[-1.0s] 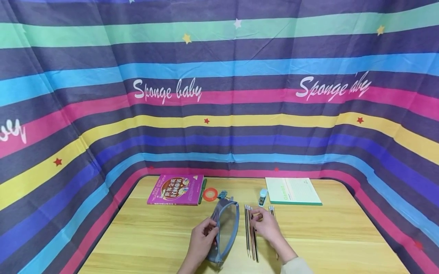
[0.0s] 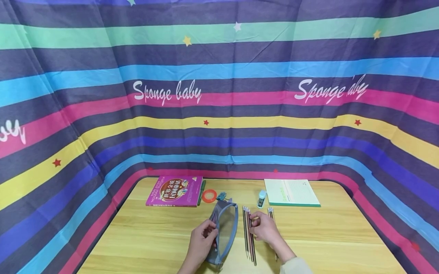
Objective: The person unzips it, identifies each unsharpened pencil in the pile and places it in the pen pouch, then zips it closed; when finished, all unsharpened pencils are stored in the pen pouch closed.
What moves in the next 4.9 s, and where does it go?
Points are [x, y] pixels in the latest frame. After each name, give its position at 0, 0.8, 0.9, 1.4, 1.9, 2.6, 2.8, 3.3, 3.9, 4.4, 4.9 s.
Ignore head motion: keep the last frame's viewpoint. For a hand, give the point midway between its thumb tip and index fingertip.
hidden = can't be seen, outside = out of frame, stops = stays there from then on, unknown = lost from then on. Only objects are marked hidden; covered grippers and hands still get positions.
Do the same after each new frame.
black striped unsharpened pencil: [252, 237] [252, 238] [252, 238] [254, 237] [254, 239] [248, 229] [237, 229] [231, 221] [230, 225] [223, 231] hidden
right hand: [250, 228] [250, 229] [250, 230] [251, 229] [250, 231] [247, 217] [240, 213] [235, 213] [233, 220] [225, 228] [234, 223]

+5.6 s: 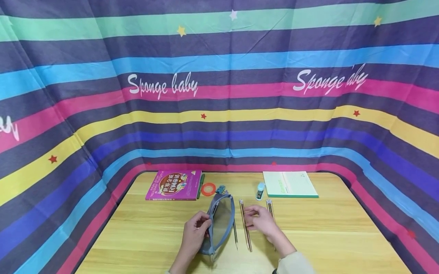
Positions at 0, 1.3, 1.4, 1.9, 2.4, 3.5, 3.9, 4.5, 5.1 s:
red striped unsharpened pencil: [246, 226] [255, 234] [255, 233] [253, 226] [251, 226] [233, 213] [229, 212] [228, 217] [230, 216]
right hand: [245, 217] [246, 217] [247, 217] [252, 216] [247, 216] [238, 203] [232, 205] [229, 210] [229, 213]

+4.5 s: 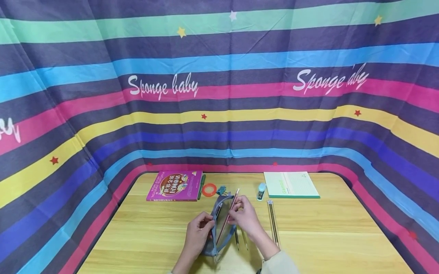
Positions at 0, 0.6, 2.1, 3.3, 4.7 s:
right hand: [230, 210] [229, 214] [227, 216] [224, 220] [217, 228]

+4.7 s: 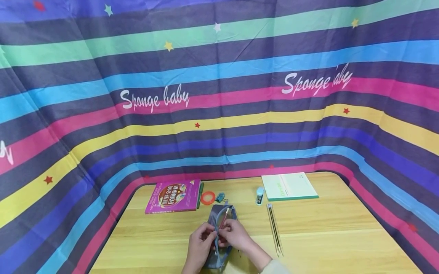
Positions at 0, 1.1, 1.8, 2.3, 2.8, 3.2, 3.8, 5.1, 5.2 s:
gray mesh zip pen pouch: [221, 237] [220, 237] [221, 237] [221, 238] [221, 238] [221, 239] [222, 237] [220, 223] [219, 222]
left hand: [215, 236] [216, 235] [216, 235] [215, 236] [215, 238] [215, 237] [216, 237] [196, 244] [197, 243]
right hand: [216, 235] [216, 233] [220, 232] [221, 233] [222, 234] [223, 234] [233, 216] [208, 235] [200, 244]

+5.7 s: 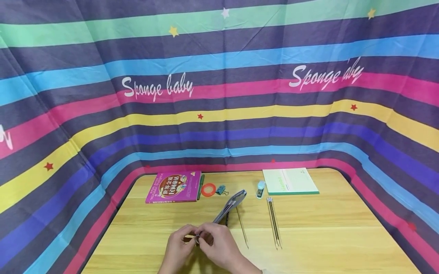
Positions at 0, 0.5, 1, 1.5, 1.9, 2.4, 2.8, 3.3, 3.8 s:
gray mesh zip pen pouch: [221, 216] [222, 216] [221, 216] [207, 225] [202, 224] [188, 227] [183, 228] [183, 231] hidden
left hand: [197, 240] [199, 239] [199, 238] [178, 244] [172, 241] [158, 231] [151, 231] [151, 237] unknown
right hand: [194, 241] [195, 245] [200, 233] [241, 203] [236, 203] [221, 216] [212, 236] [209, 250] unknown

